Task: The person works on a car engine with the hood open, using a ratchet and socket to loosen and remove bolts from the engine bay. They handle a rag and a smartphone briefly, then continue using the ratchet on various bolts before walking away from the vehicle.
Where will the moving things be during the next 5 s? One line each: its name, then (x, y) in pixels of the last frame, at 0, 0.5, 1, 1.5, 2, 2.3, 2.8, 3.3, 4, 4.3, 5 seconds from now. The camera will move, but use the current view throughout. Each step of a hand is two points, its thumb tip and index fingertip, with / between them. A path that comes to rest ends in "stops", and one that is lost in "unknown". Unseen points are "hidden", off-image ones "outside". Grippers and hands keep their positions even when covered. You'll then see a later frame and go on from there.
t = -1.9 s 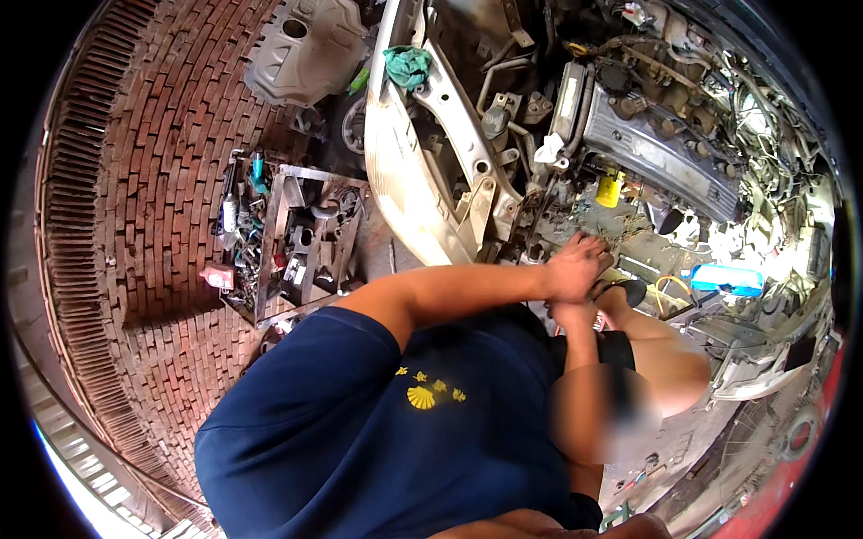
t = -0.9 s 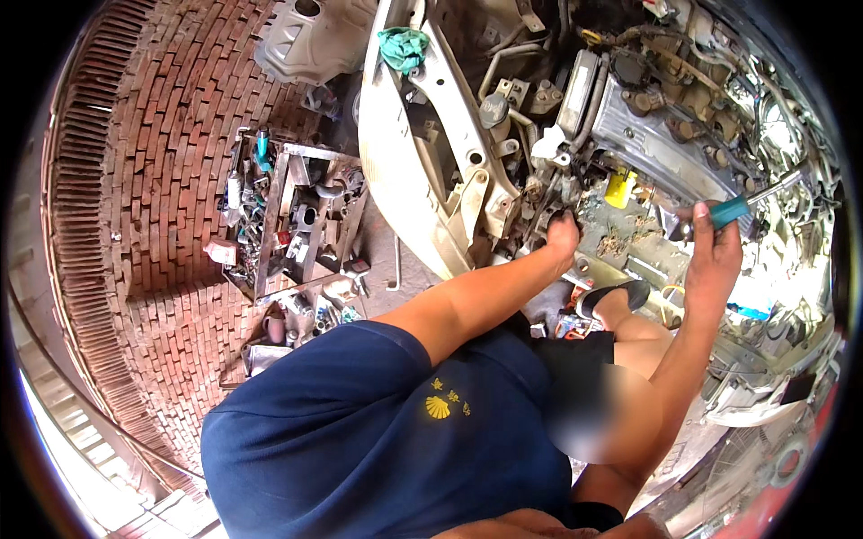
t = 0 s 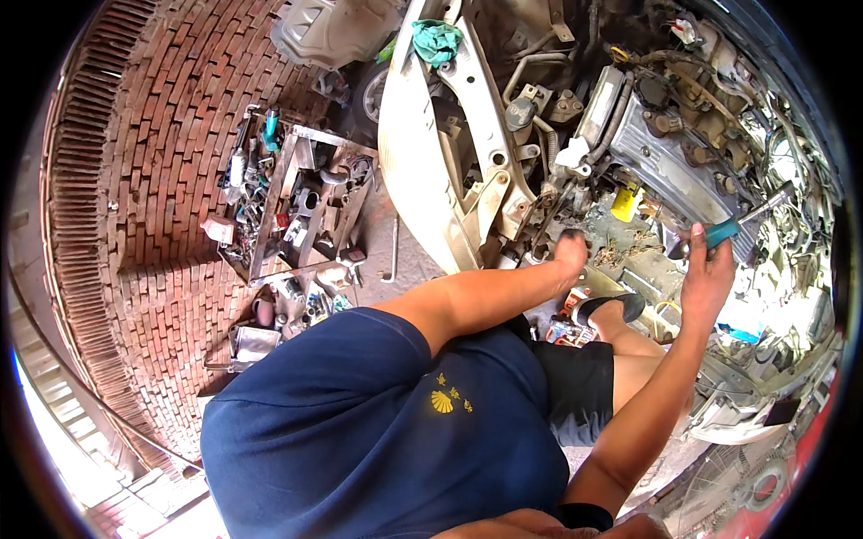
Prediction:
ratchet with teal-handled socket extension: (727, 229) (709, 223) (684, 219) (653, 231) (651, 238) (649, 237) (657, 230) (624, 234) (468, 232) (378, 145) (419, 111)
left hand: (580, 235)/(588, 242) (569, 267)/(577, 254) (461, 125)/(461, 114) (457, 121)/(454, 117) (457, 124)/(454, 119) (457, 124)/(453, 119) (452, 124)/(451, 118) (460, 120)/(456, 116) (468, 254)/(480, 220) (406, 169)/(415, 175) (434, 127)/(425, 132)
right hand: (700, 225)/(697, 234) (686, 226)/(693, 236) (666, 230)/(678, 243) (640, 245)/(656, 254) (639, 253)/(654, 260) (637, 252)/(652, 258) (644, 243)/(659, 251) (604, 221)/(601, 223) (454, 245)/(472, 227) (588, 229)/(593, 226) (577, 199)/(597, 192)

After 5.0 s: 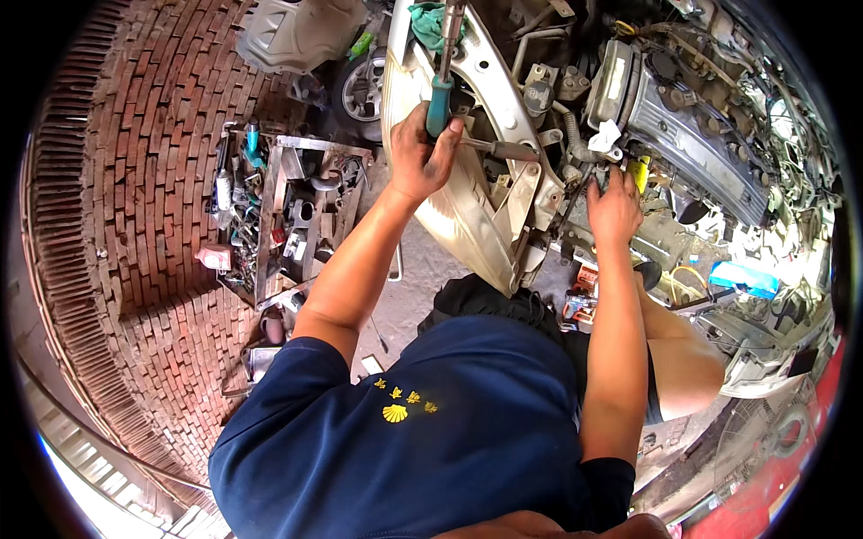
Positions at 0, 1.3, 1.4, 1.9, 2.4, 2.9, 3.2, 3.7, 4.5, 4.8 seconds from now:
ratchet with teal-handled socket extension: (440, 102) (456, 103) (456, 103) (447, 108) (437, 111) (427, 109) (435, 107) (442, 118) (441, 112) (446, 124)
left hand: (459, 119)/(448, 125) (472, 127)/(451, 128) (472, 127)/(451, 128) (464, 126)/(454, 125) (461, 127)/(442, 131) (447, 123)/(439, 129) (454, 123)/(445, 126) (466, 132)/(450, 132) (460, 124)/(449, 129) (460, 139)/(450, 132)
right hand: (597, 180)/(616, 171) (595, 209)/(602, 219) (594, 210)/(602, 219) (586, 208)/(589, 217) (587, 206)/(597, 219) (582, 205)/(593, 223) (589, 202)/(601, 213) (590, 206)/(604, 216) (755, 288)/(755, 289) (768, 282)/(761, 286)

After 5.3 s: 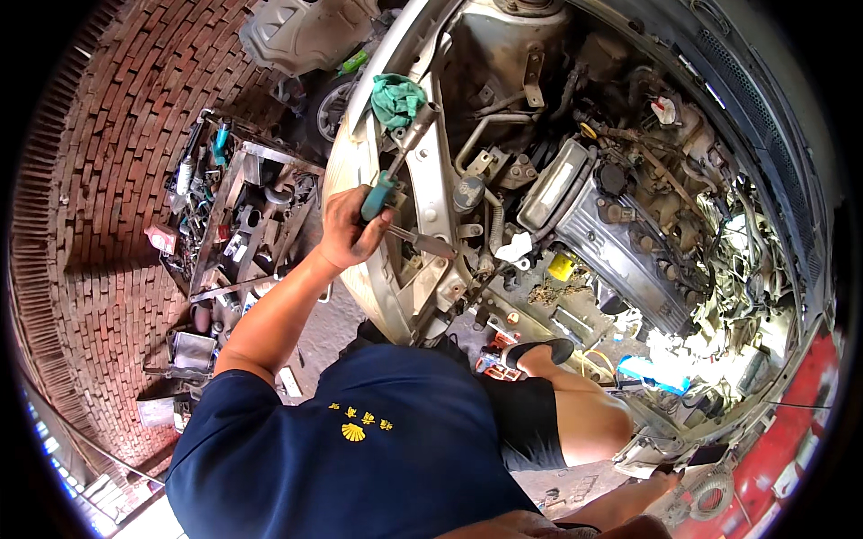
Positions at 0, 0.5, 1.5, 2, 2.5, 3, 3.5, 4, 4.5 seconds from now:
ratchet with teal-handled socket extension: (378, 195) (361, 190) (359, 195) (354, 191) (347, 188) (357, 191) (362, 194) (367, 194) (371, 195)
left hand: (390, 213)/(378, 207) (375, 203)/(370, 205) (374, 205)/(369, 202) (366, 205)/(365, 197) (361, 202)/(359, 196) (375, 203)/(365, 205) (380, 205)/(368, 206) (384, 209)/(371, 209) (389, 210)/(373, 208)
right hand: (685, 460)/(680, 465) (690, 483)/(689, 487) (700, 460)/(692, 459) (696, 465)/(689, 461) (696, 467)/(689, 464) (696, 466)/(692, 463) (697, 464)/(697, 461) (697, 463)/(697, 461) (693, 457)/(692, 457)

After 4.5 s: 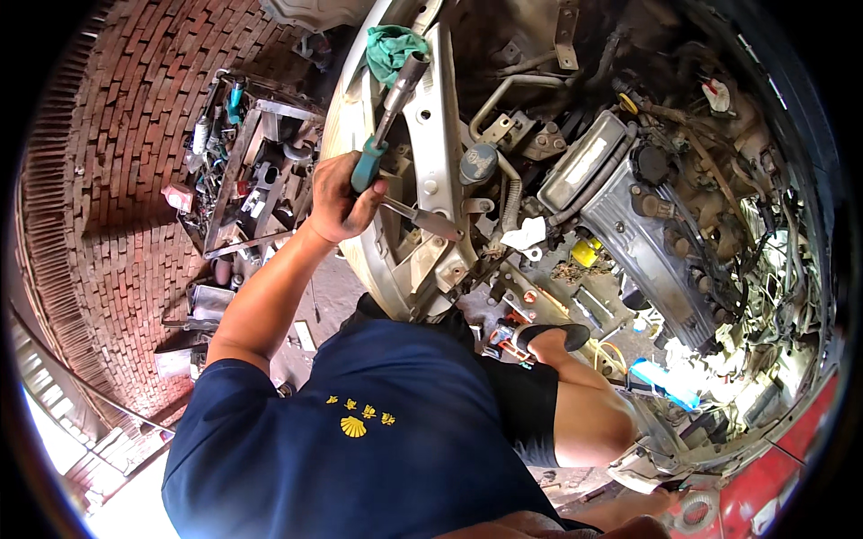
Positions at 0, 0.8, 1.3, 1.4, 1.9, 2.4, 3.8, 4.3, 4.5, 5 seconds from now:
ratchet with teal-handled socket extension: (367, 163) (365, 167) (344, 159) (343, 155) (354, 154) (375, 160) (514, 339) (709, 361) (719, 307) (724, 258)
left hand: (387, 181)/(370, 177) (387, 185)/(366, 183) (360, 176)/(358, 172) (359, 171)/(357, 167) (366, 170)/(365, 167) (383, 181)/(375, 174) (458, 377)/(466, 342) (399, 134)/(382, 136) (398, 136)/(382, 140) (386, 142)/(377, 145)
right hand: (686, 478)/(685, 478) (678, 473)/(674, 475) (688, 484)/(682, 484) (690, 485)/(684, 484) (690, 484)/(688, 479) (693, 491)/(689, 487) (448, 363)/(517, 295) (691, 359)/(703, 343) (712, 316)/(727, 305) (725, 272)/(739, 261)

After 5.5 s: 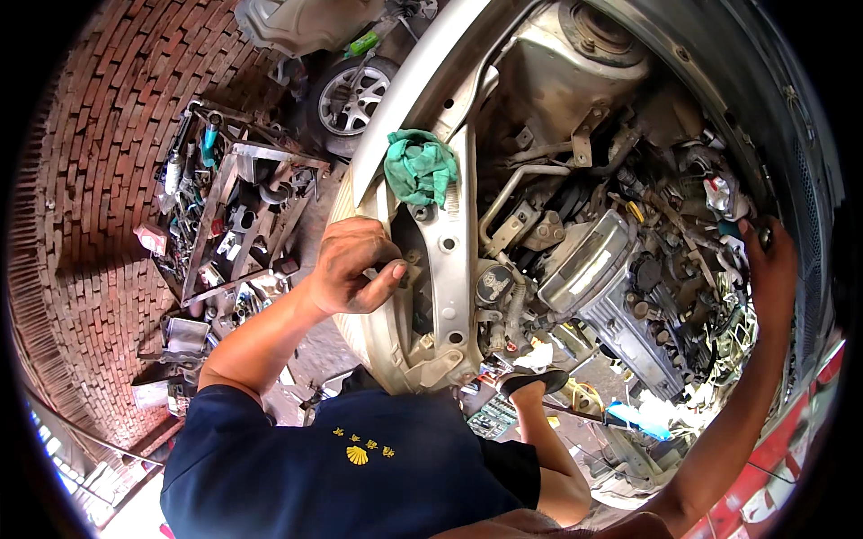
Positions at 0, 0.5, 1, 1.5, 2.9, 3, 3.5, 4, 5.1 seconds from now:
ratchet with teal-handled socket extension: (734, 230) (750, 363) (699, 390) (705, 330) (681, 285) (682, 294) (684, 304) stops
left hand: (399, 262)/(391, 263) (403, 259)/(394, 262) (416, 238)/(392, 240) (413, 235)/(399, 235) (404, 224)/(385, 229) (407, 225)/(388, 230) (409, 221)/(395, 216) (409, 222)/(393, 219) (403, 215)/(385, 217)
right hand: (746, 229)/(756, 230) (744, 392)/(746, 373) (693, 389)/(703, 386) (704, 331)/(717, 327) (686, 301)/(689, 300) (690, 309)/(697, 307) (487, 419)/(495, 411) (468, 403)/(480, 389) (454, 409)/(467, 391)

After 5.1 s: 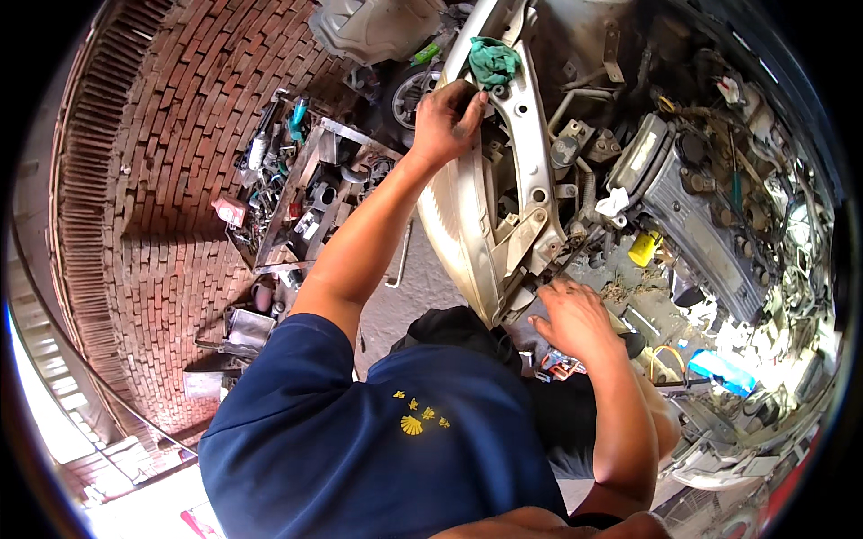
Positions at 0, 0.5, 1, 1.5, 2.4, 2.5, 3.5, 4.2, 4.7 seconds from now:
left hand: (486, 97)/(471, 106) (484, 97)/(473, 107) (485, 93)/(472, 104) (473, 83)/(463, 97) (429, 74)/(416, 63) (425, 73)/(410, 59) (425, 70)/(416, 62) (411, 196)/(409, 168) (337, 316)/(334, 314)
right hand: (539, 318)/(552, 299) (534, 333)/(548, 315) (467, 319)/(483, 307) (484, 331)/(495, 323) (536, 331)/(530, 328) (535, 330)/(530, 327) (531, 325)/(524, 323) (505, 348)/(501, 346) (506, 344)/(504, 342)

